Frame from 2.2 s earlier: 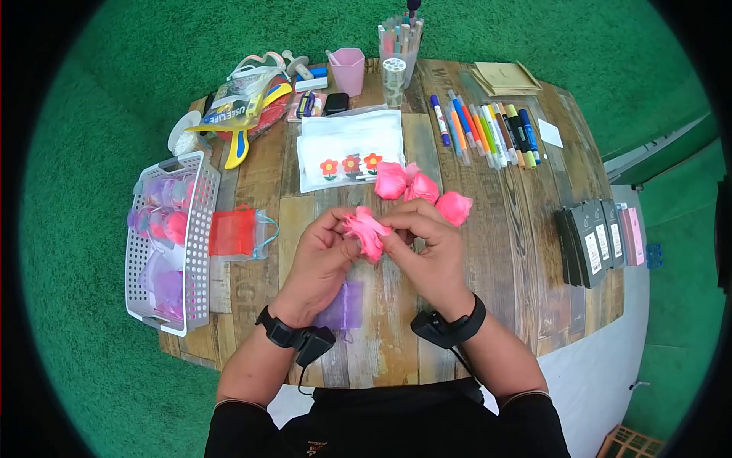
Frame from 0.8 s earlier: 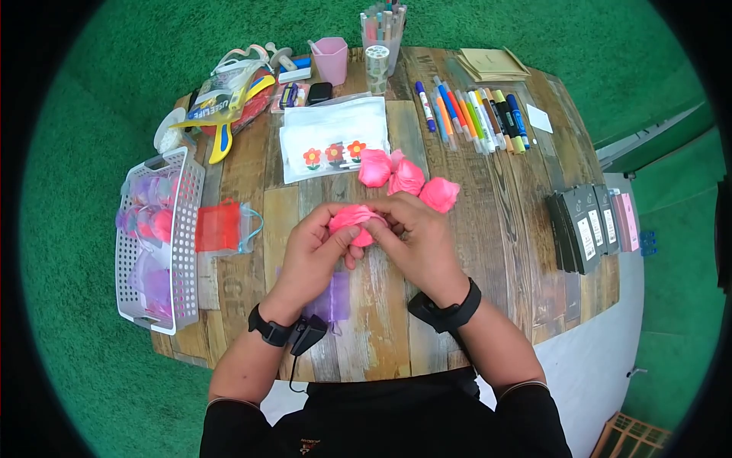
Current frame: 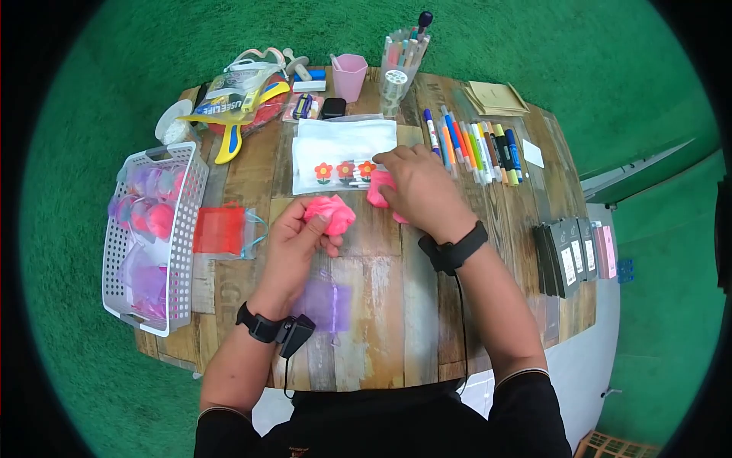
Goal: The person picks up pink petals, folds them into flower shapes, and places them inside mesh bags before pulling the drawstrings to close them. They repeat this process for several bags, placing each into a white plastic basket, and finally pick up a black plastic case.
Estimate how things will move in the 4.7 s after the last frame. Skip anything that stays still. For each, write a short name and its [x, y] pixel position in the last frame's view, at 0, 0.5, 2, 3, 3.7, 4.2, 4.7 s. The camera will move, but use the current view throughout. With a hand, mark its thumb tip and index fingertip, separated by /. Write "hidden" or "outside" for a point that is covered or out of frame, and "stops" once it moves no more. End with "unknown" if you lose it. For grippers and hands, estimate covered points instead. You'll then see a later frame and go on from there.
bunch of pink petals: [331, 214] [338, 220] [351, 228] [338, 228] [342, 229] [349, 235] [359, 245]
single pink petal: [411, 182] [411, 182] [411, 182] hidden [402, 181] [391, 183] hidden
left hand: [325, 212]/[334, 203] [333, 217]/[340, 211] [346, 233]/[348, 217] [334, 222]/[338, 215] [340, 224]/[341, 213] [346, 234]/[347, 218] [356, 246]/[363, 226]
right hand: [389, 183]/[383, 162] [384, 185]/[377, 167] [356, 245]/[359, 216] [390, 203]/[389, 186] [410, 170]/[411, 164] [406, 181]/[407, 181] [384, 234]/[392, 232]

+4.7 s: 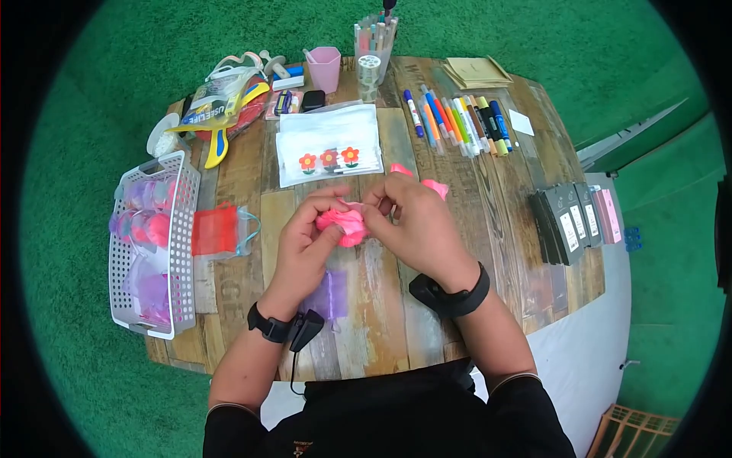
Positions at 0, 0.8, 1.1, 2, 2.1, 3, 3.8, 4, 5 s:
bunch of pink petals: [343, 226] [349, 231] [347, 231] [395, 236] [390, 253] [370, 296] [395, 270] [384, 288] [385, 271]
purple mesh drawstring bag: [326, 295] [326, 295] [326, 295] [326, 295] [326, 295] [349, 319] [361, 300] [363, 311] [346, 311]
left hand: [341, 228]/[346, 207] [343, 235]/[348, 214] [345, 234]/[344, 208] [340, 296]/[358, 285] [332, 297]/[348, 286] [335, 306]/[337, 299] [348, 302]/[357, 297] [354, 303]/[360, 296] [387, 288]/[387, 247]
right hand: [366, 212]/[375, 209] [360, 240]/[362, 214] [362, 234]/[364, 218] [398, 238]/[397, 224] [394, 253]/[391, 239] [372, 297]/[359, 281] [400, 273]/[395, 257] [390, 288]/[378, 276] [397, 276]/[397, 256]

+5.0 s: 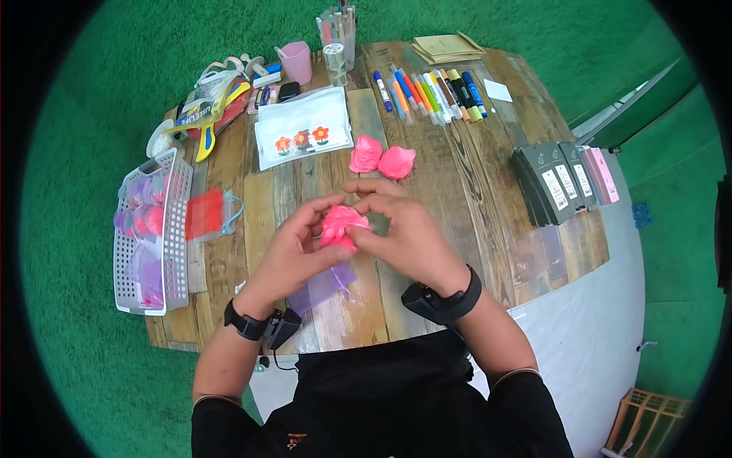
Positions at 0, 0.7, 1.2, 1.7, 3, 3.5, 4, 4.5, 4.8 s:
bunch of pink petals: [342, 228] [333, 217] [365, 215] [355, 245] [362, 265] [357, 271] [370, 243] [363, 236] [362, 243]
purple mesh drawstring bag: [323, 286] [323, 286] [323, 286] [329, 289] [348, 280] [348, 294] [333, 250] [342, 232] [313, 220]
left hand: [344, 243]/[343, 204] [329, 225]/[326, 215] [326, 242]/[333, 228] [314, 266]/[322, 258] [342, 272]/[351, 262] [352, 274]/[368, 264] [341, 255]/[335, 243] [348, 240]/[339, 240] [351, 236]/[346, 236]
right hand: [355, 232]/[354, 213] [341, 227]/[340, 209] [367, 214]/[366, 204] [360, 242]/[350, 234] [362, 268]/[357, 250] [360, 278]/[346, 270] [371, 252]/[378, 238] [372, 250]/[373, 230] [362, 251]/[361, 231]

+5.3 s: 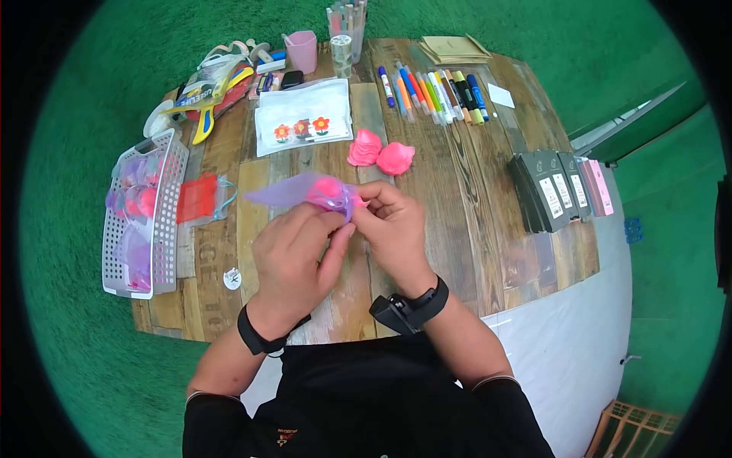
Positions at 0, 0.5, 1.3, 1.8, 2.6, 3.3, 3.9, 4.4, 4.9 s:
bunch of pink petals: [333, 194] [342, 189] [353, 186] [359, 184] [340, 226] [323, 248] [319, 249] [309, 228] [326, 239]
purple mesh drawstring bag: [307, 192] [320, 177] [328, 162] [333, 178] [337, 230] [325, 240] [331, 241] [311, 215] [326, 229]
left hand: [347, 233]/[337, 223] [335, 222]/[330, 217] [333, 216]/[331, 203] [347, 222]/[348, 225] [328, 229]/[331, 212] [332, 255]/[325, 223] [335, 257]/[338, 233] [313, 219]/[321, 211] [301, 209]/[313, 214]
right hand: [345, 206]/[343, 198] [349, 194]/[346, 190] [361, 183]/[352, 178] [366, 181]/[354, 170] [341, 223]/[341, 211] [346, 234]/[346, 231] [336, 244]/[331, 233] [351, 211]/[349, 184] [349, 210]/[349, 201]

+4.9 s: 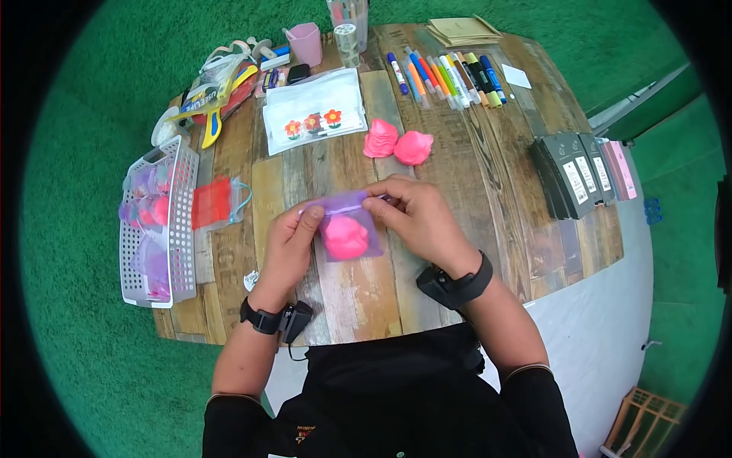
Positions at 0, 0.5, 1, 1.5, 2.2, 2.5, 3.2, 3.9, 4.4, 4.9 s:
bunch of pink petals: [345, 237] [335, 231] [341, 221] [339, 232] [133, 201] [156, 208] [162, 209] stops
purple mesh drawstring bag: [345, 227] [337, 224] [344, 220] [340, 231] [128, 200] [153, 207] [160, 209] stops
red mesh drawstring bag: [210, 203] [210, 203] [210, 203] [210, 203] [210, 203] [210, 203] [210, 203] [210, 197] [207, 186] [217, 196]
left hand: [318, 207]/[331, 212] [278, 211]/[288, 223] [349, 246]/[346, 181] [343, 252]/[324, 193] [116, 196]/[117, 191] [141, 204]/[141, 202] [132, 205]/[120, 188] [221, 217]/[213, 201] [196, 199]/[192, 196] [227, 215]/[220, 209]
right hand: [368, 206]/[368, 196] [382, 199]/[381, 193] [372, 203]/[371, 194] [354, 222]/[351, 208] [356, 224]/[347, 196] [354, 230]/[345, 212] [355, 230]/[346, 216] stops

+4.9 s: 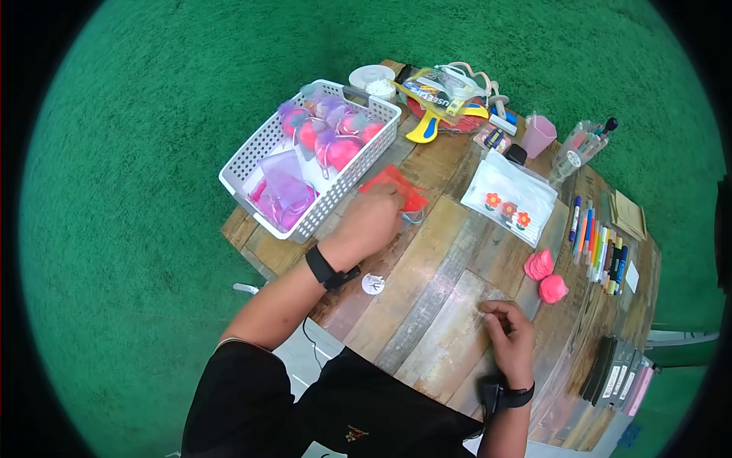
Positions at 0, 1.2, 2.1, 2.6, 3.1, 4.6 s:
red mesh drawstring bag: [395, 189] [461, 285] [433, 292] [434, 294] [473, 289] [490, 271]
purple mesh drawstring bag: [282, 177] [282, 177] [282, 183] [324, 173] [392, 255] [392, 255]
pale pink mesh drawstring bag: hidden hidden [287, 200] [287, 200] [278, 179] [482, 282]
left hand: [399, 218]/[397, 206] [422, 277]/[429, 255] [267, 170]/[278, 157] [285, 163]/[290, 154] [326, 215]/[332, 197] [469, 296]/[485, 284]
right hand: [488, 317]/[487, 308] [482, 289]/[487, 270] [454, 293]/[457, 275] [456, 296]/[459, 277] [493, 292]/[497, 274] [502, 308]/[511, 293]

